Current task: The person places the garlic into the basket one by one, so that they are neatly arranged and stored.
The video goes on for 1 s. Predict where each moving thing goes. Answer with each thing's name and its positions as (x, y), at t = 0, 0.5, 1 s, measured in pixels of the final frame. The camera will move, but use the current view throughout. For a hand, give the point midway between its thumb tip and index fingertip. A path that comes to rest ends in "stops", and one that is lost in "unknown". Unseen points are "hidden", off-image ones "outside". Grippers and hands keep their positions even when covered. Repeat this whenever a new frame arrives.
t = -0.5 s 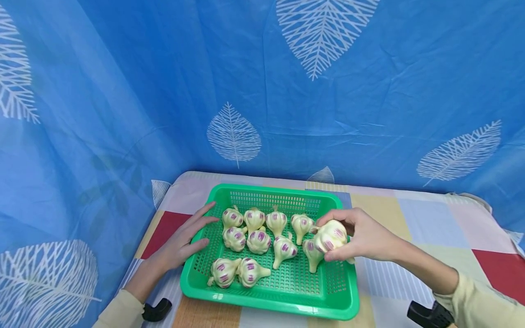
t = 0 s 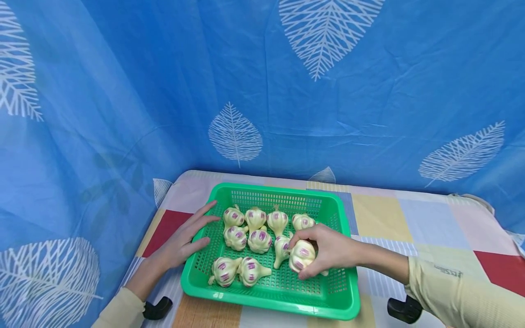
white garlic bulb with purple markings: (303, 256) (288, 274) (282, 280)
right hand: (296, 266) (286, 283) (279, 287)

